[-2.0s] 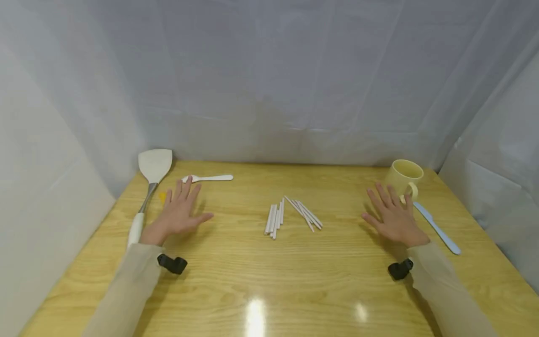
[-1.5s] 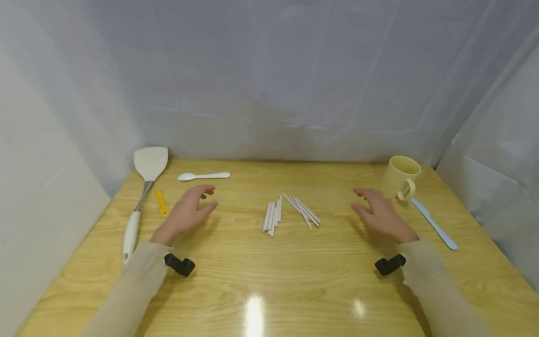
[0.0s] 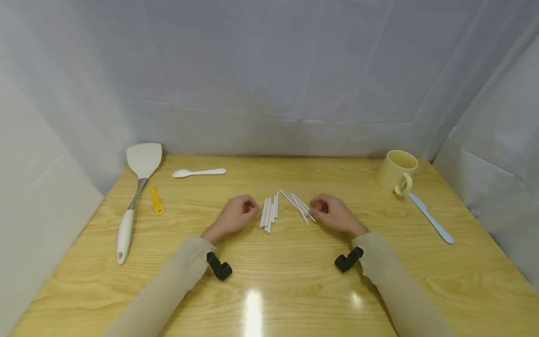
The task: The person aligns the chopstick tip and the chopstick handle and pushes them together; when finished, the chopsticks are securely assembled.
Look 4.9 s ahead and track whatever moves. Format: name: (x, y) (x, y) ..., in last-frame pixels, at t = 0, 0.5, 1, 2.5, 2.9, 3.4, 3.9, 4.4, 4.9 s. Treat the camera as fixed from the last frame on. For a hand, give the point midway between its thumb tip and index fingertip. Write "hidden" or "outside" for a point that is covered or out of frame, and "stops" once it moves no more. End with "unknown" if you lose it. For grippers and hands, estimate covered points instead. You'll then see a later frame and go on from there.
white chopstick handle: (264, 213) (264, 213) (263, 210) (276, 211) (283, 215) (286, 214) (286, 215) (286, 218) (290, 226)
white chopstick tip: (305, 206) (305, 206) (305, 206) (313, 192) stops
left hand: (252, 207) (258, 213) (256, 211) (271, 211) (276, 215) (276, 216) (277, 217) (277, 220) (284, 224)
right hand: (302, 207) (300, 209) (299, 208) (296, 198) (296, 194) (296, 195) (294, 197) (292, 202) (295, 202)

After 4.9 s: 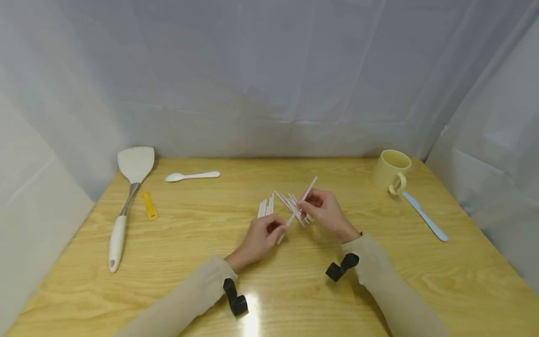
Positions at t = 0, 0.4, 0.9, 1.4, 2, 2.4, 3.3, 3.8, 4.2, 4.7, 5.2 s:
white chopstick handle: (286, 227) (295, 240) (291, 237) (259, 228) (230, 229) (226, 234) (209, 230) (200, 227) stops
white chopstick tip: (307, 194) (295, 197) (287, 196) (256, 189) (234, 193) (237, 205) (214, 202) (204, 199) stops
white chopstick tip: hidden hidden hidden (301, 207) (301, 207) (301, 207) (299, 206) (304, 198) (307, 194) (313, 192) (319, 194)
left hand: (280, 226) (290, 227) (285, 225) (254, 215) (228, 218) (225, 225) (209, 221) (200, 213) (224, 212) (253, 217) (255, 222)
right hand: (291, 203) (285, 205) (282, 204) (297, 199) (297, 205) (296, 207) (297, 211) (302, 203) (304, 201) stops

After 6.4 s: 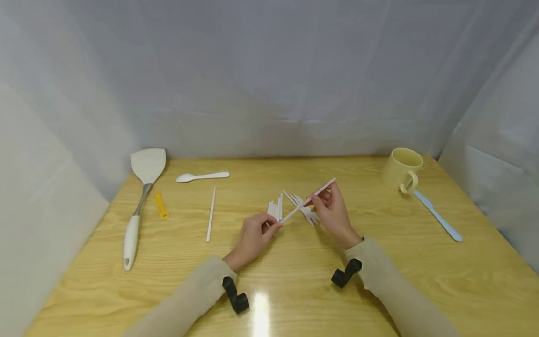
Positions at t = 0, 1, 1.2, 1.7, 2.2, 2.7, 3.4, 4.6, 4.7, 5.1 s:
white chopstick handle: (287, 217) (287, 218) (288, 218) (288, 218) (289, 218) (301, 226) (297, 237) (241, 226) (241, 226) (230, 227)
white chopstick tip: (319, 192) (320, 191) (321, 191) (318, 192) (317, 191) (309, 190) (297, 199) (239, 199) (239, 199) (232, 200)
left hand: (273, 223) (273, 223) (274, 222) (276, 224) (275, 224) (290, 233) (293, 238) (238, 225) (238, 227) (227, 228)
right hand: (306, 192) (305, 193) (305, 193) (303, 195) (300, 197) (296, 200) (289, 208) (307, 194) (306, 196) (302, 208)

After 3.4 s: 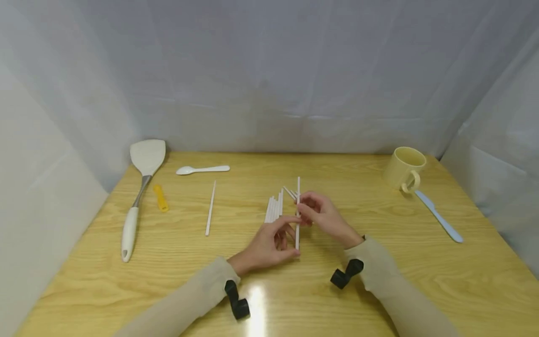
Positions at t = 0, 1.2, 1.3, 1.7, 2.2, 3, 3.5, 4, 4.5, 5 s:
white chopstick handle: (297, 234) (241, 221) (240, 221) (229, 222) (211, 222) stops
white chopstick tip: (298, 196) (240, 194) (239, 194) (232, 195) (215, 195) stops
left hand: (293, 235) (238, 221) (237, 222) (226, 223) (208, 223) (220, 215) (245, 220) (261, 216) stops
right hand: (290, 205) (308, 191) (307, 193) (302, 205) stops

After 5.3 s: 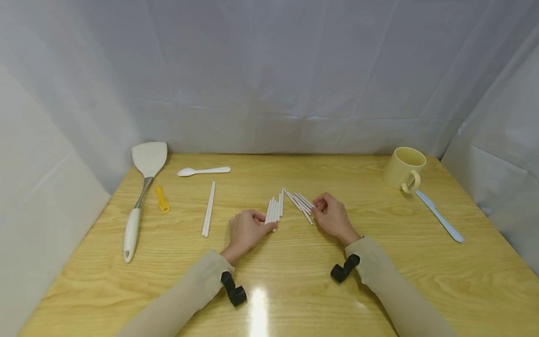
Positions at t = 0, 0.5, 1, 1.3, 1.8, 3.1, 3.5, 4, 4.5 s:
white chopstick handle: (269, 212) (271, 213) (270, 213) (267, 216) (266, 208) (293, 226) stops
left hand: (265, 220) (263, 219) (258, 217) (256, 222) (253, 214) (282, 238) stops
right hand: (305, 205) (305, 203) (305, 202) (305, 202) (305, 199) (294, 202) (293, 202) (291, 206) (291, 207)

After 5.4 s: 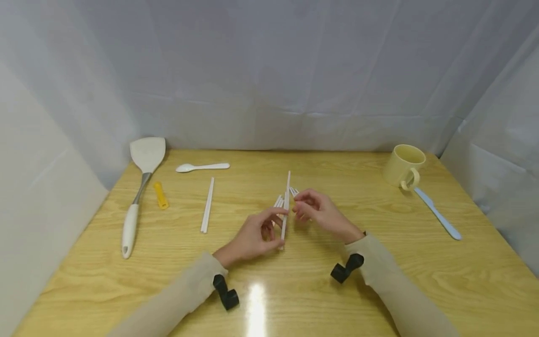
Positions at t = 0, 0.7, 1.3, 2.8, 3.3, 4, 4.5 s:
white chopstick handle: (284, 229) (252, 223) (243, 219) (223, 218) stops
white chopstick tip: (288, 189) (258, 194) (246, 193) (226, 191) stops
left hand: (279, 225) (249, 218) (241, 222) (259, 215) (271, 215) (266, 217) (266, 209)
right hand: (289, 202) (298, 197) (302, 203) (301, 204) (302, 202) (300, 205) (300, 200)

